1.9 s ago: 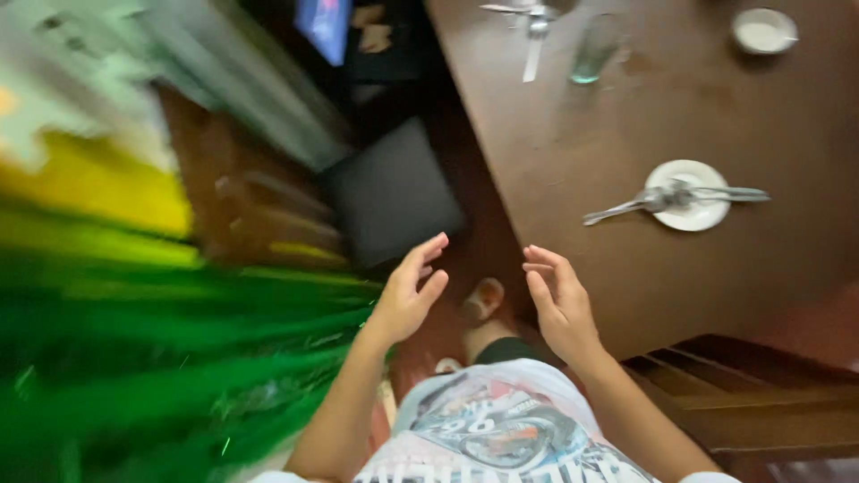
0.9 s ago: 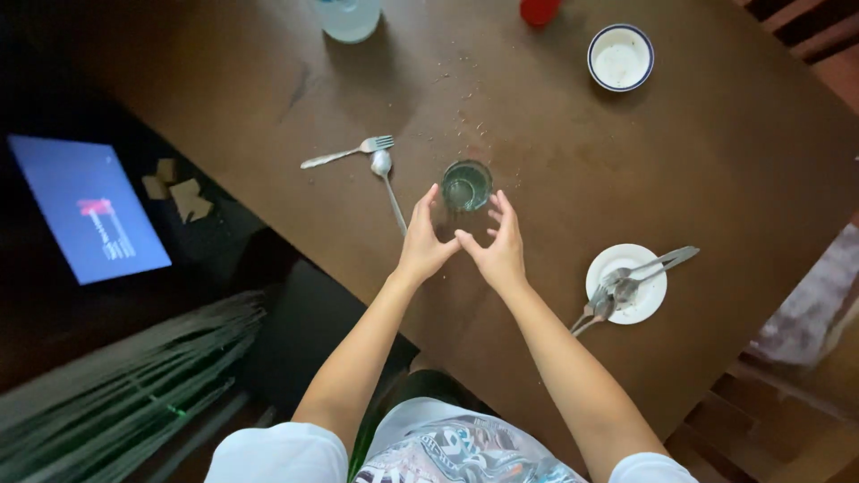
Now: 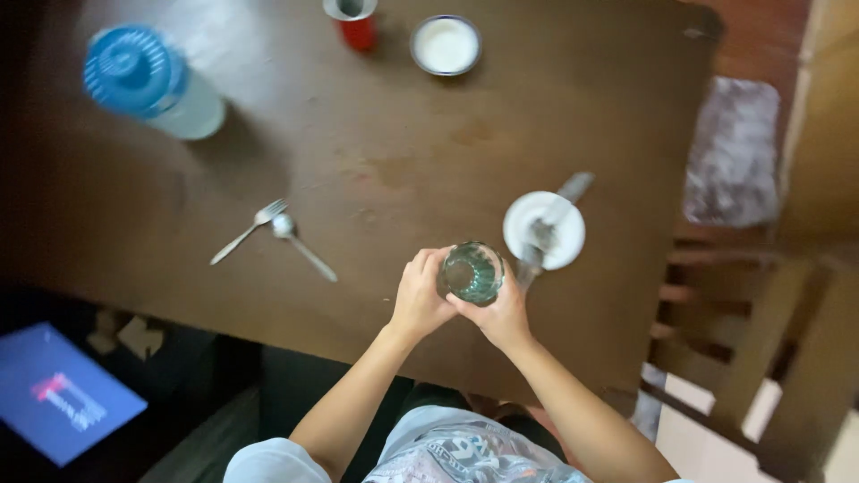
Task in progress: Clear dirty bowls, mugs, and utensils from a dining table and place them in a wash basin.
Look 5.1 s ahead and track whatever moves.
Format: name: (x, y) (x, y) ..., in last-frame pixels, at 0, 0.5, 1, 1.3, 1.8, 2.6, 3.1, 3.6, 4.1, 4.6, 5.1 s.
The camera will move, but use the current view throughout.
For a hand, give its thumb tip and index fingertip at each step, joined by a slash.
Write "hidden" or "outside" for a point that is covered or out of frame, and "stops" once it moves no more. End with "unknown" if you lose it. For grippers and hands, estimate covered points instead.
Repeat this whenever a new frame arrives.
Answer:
green ribbed drinking glass: (472, 274) outside outside outside outside outside outside outside outside outside outside
left hand: (464, 290)/(453, 249) outside/(825, 440) outside outside outside outside outside outside outside outside outside
right hand: (451, 296)/(476, 252) outside outside outside outside outside outside outside outside outside outside

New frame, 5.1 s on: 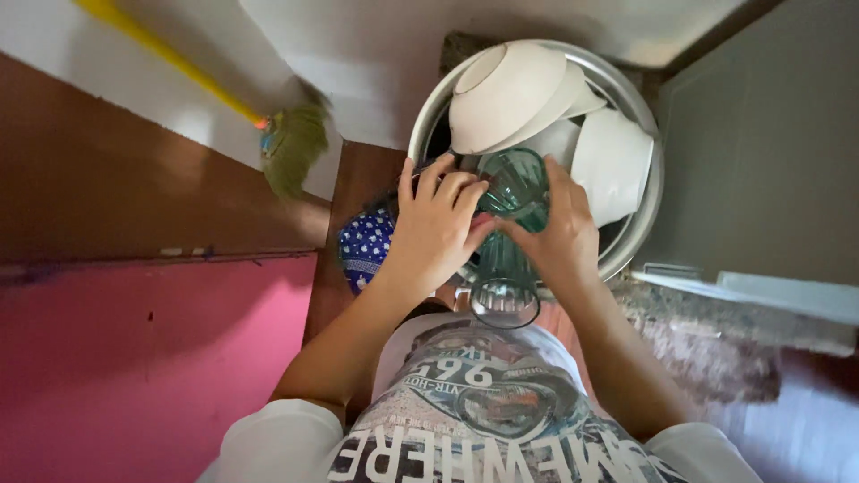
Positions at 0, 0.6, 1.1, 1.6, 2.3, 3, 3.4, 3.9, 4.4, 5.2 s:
green ribbed drinking glass: (513, 185) (511, 196) (513, 205) (509, 200) (513, 201) (525, 187) (529, 165) (518, 120) (494, 125) (503, 119)
green ribbed drinking glass: (505, 282) (505, 282) (468, 263) (464, 263) (475, 256) (475, 256) (475, 256) (475, 256) (475, 256) (487, 270)
stacked large white bowls: (513, 97) (513, 97) (513, 97) (513, 97) (513, 97) (538, 73) (521, 52) (495, 55) (475, 57) (463, 62)
red printed mug with a clear glass nested in it: (442, 194) (442, 194) (448, 192) (450, 187) (471, 198) (445, 209) stops
left hand: (489, 224)/(481, 184) (504, 310)/(498, 264) (460, 234)/(456, 229) (462, 231)/(461, 219) (453, 256)/(463, 212) (510, 113)/(541, 80) (510, 107)/(534, 84) (474, 124)/(502, 67) (485, 167)/(489, 114) (508, 185)/(492, 142)
right hand: (497, 226)/(550, 158) (524, 228)/(554, 183) (524, 244)/(552, 174) (525, 265)/(539, 196) (507, 245)/(542, 182) (504, 222)/(561, 159) (503, 204)/(571, 141) (499, 144)/(579, 93) (472, 159)/(541, 104) (495, 298)/(486, 242)

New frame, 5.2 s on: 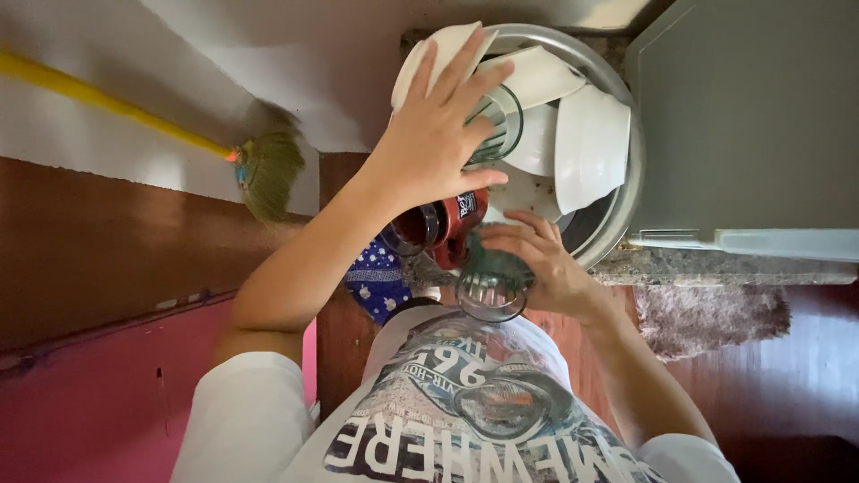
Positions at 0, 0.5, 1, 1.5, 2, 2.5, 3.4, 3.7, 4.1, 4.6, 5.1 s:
green ribbed drinking glass: (494, 278) (523, 187) (523, 173) (540, 183) (560, 204) hidden hidden hidden hidden hidden hidden
left hand: (499, 183)/(476, 143) (489, 166)/(467, 147) (490, 167)/(474, 142) (522, 225)/(521, 183) (640, 339)/(663, 309) outside outside outside outside outside outside
right hand: (504, 295)/(487, 243) (489, 213)/(576, 161) (487, 189)/(588, 132) (504, 203)/(622, 149) (631, 318)/(677, 294) outside outside outside outside outside outside

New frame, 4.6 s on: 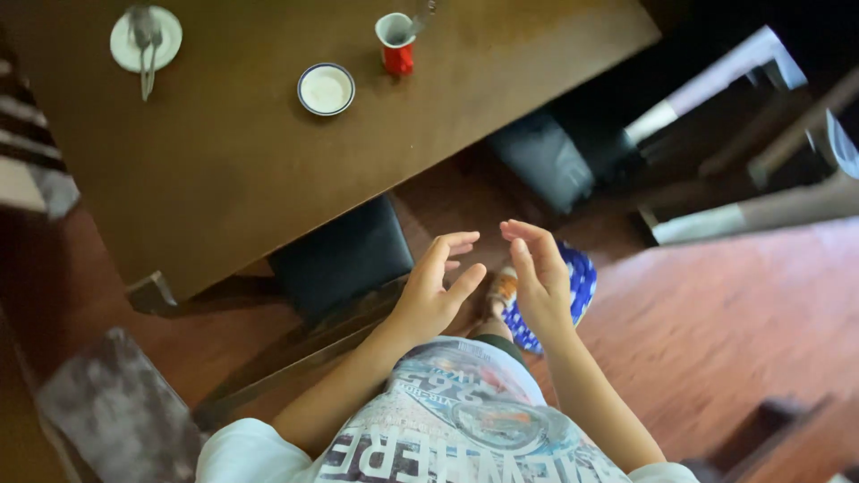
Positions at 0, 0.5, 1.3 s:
left hand: (481, 274)/(475, 238) (504, 130)/(484, 121) (414, 73)/(404, 85)
right hand: (517, 244)/(509, 228) (515, 87)/(505, 81) (428, 49)/(419, 34)

